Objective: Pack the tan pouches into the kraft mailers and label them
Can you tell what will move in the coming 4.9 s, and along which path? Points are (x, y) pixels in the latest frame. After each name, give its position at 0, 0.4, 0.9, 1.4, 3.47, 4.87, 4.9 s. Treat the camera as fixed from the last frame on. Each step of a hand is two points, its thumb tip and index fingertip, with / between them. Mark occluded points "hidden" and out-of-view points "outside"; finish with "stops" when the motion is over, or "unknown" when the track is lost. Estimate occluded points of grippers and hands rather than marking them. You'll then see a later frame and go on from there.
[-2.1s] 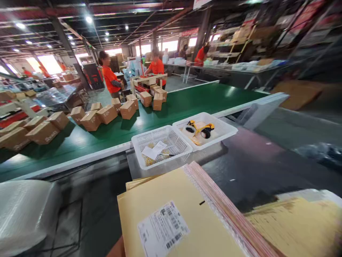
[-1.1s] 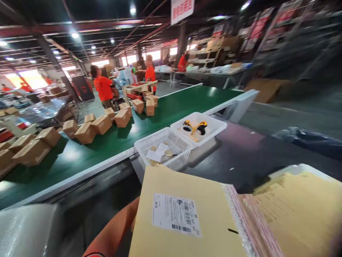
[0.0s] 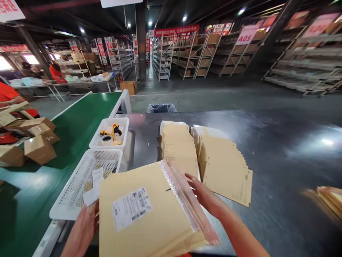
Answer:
labeled kraft bubble mailer: (144, 207) (145, 211) (143, 205) (143, 205) (149, 214) (151, 215) (151, 215)
flat tan pouch: (181, 166) (181, 166) (181, 166) (186, 171) hidden hidden hidden

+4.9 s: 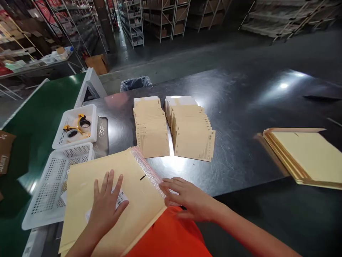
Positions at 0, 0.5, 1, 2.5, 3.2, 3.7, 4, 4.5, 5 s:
labeled kraft bubble mailer: (113, 201) (114, 201) (119, 204) (118, 204) (119, 206) (54, 236) outside stops
flat tan pouch: (153, 144) (153, 144) (153, 144) (153, 144) (153, 144) (153, 144) (159, 144) (171, 159) hidden
bunch of pink adhesive backing strips: hidden hidden (254, 135) (163, 166) (171, 167) (177, 168) (180, 168) (205, 189) (198, 177)
left hand: (125, 197)/(123, 176) (125, 196)/(123, 176) (126, 197)/(130, 178) (134, 196)/(136, 176) unknown
right hand: (171, 209)/(167, 200) (169, 196)/(167, 198) (221, 147)/(215, 150) (141, 172)/(141, 175) (167, 194)/(163, 186) (164, 147)/(168, 145) (170, 146)/(172, 146) (194, 163)/(191, 159) (153, 187)/(153, 190)

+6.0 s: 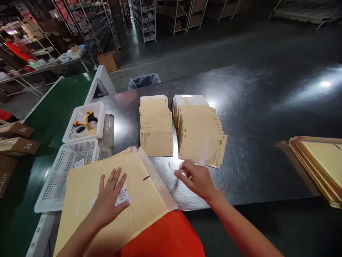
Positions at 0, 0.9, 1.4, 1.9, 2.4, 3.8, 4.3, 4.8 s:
labeled kraft bubble mailer: (115, 202) (110, 203) (111, 201) (70, 217) outside stops
labeled kraft bubble mailer: hidden hidden hidden (104, 195) (104, 197) (112, 195) (112, 197) (110, 194)
flat tan pouch: (157, 143) (157, 143) (157, 143) (156, 144) (174, 143) hidden hidden hidden
bunch of pink adhesive backing strips: (187, 163) (164, 182) (163, 159) (162, 146) (194, 155) (172, 189) (177, 182) (164, 173)
right hand: (172, 173)/(175, 174) (146, 181)/(147, 181) (159, 194)/(166, 203) (167, 147)/(171, 148) (194, 151)/(198, 153) (170, 188)/(172, 193) (175, 170)/(180, 174) (138, 177)/(141, 180)

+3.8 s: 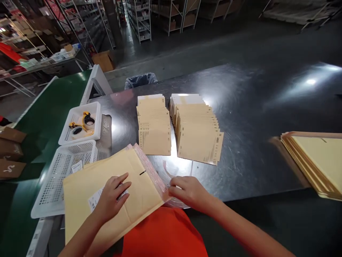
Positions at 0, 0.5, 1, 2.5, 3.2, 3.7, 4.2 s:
labeled kraft bubble mailer: hidden hidden hidden (108, 197) (107, 197) (102, 210) (102, 196)
flat tan pouch: (155, 142) (155, 142) (155, 142) (155, 143) (164, 156) hidden hidden
bunch of pink adhesive backing strips: (172, 187) (176, 180) (163, 171) (162, 159) (197, 188) (176, 214) hidden
right hand: (171, 186)/(172, 191) (174, 168)/(179, 172) (138, 177)/(141, 180) (166, 145)/(170, 149) (189, 157)/(189, 152) (154, 185)/(151, 183) unknown

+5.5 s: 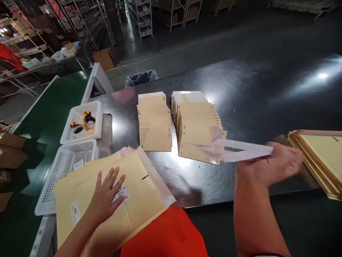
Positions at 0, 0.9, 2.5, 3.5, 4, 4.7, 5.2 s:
labeled kraft bubble mailer: (111, 202) (107, 203) (4, 244) stops
labeled kraft bubble mailer: hidden hidden (97, 197) (91, 201) (103, 196) (104, 188) (103, 189)
bunch of pink adhesive backing strips: (201, 173) (167, 181) (167, 147) (162, 176) (157, 208) (176, 184) (169, 187)
left hand: (122, 193)/(127, 177) (124, 194)/(132, 180) (120, 195)/(131, 181) (139, 181)/(139, 184) (144, 179)/(146, 183) (131, 185)/(136, 182) (131, 184)/(135, 181)

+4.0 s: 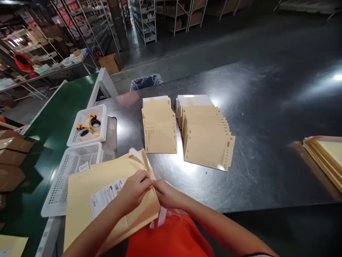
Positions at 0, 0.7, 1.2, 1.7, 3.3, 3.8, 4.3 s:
labeled kraft bubble mailer: (110, 201) (111, 193) (111, 193) (110, 195) hidden (8, 236) (8, 236)
flat tan pouch: (161, 141) (161, 141) (161, 141) (161, 141) (161, 141) (161, 139) (173, 146)
bunch of pink adhesive backing strips: (163, 216) (183, 191) (175, 194) (191, 175) (167, 202) (171, 154) (189, 179)
left hand: (149, 185)/(152, 189) (136, 190)/(141, 187) (135, 189)/(140, 187) (133, 188)/(136, 180) unknown
right hand: (147, 190)/(144, 194) (161, 206)/(159, 207) (160, 205)/(157, 210) (190, 172)/(197, 176) (158, 180)/(163, 185) (172, 144)/(176, 147) (190, 152)/(187, 155)

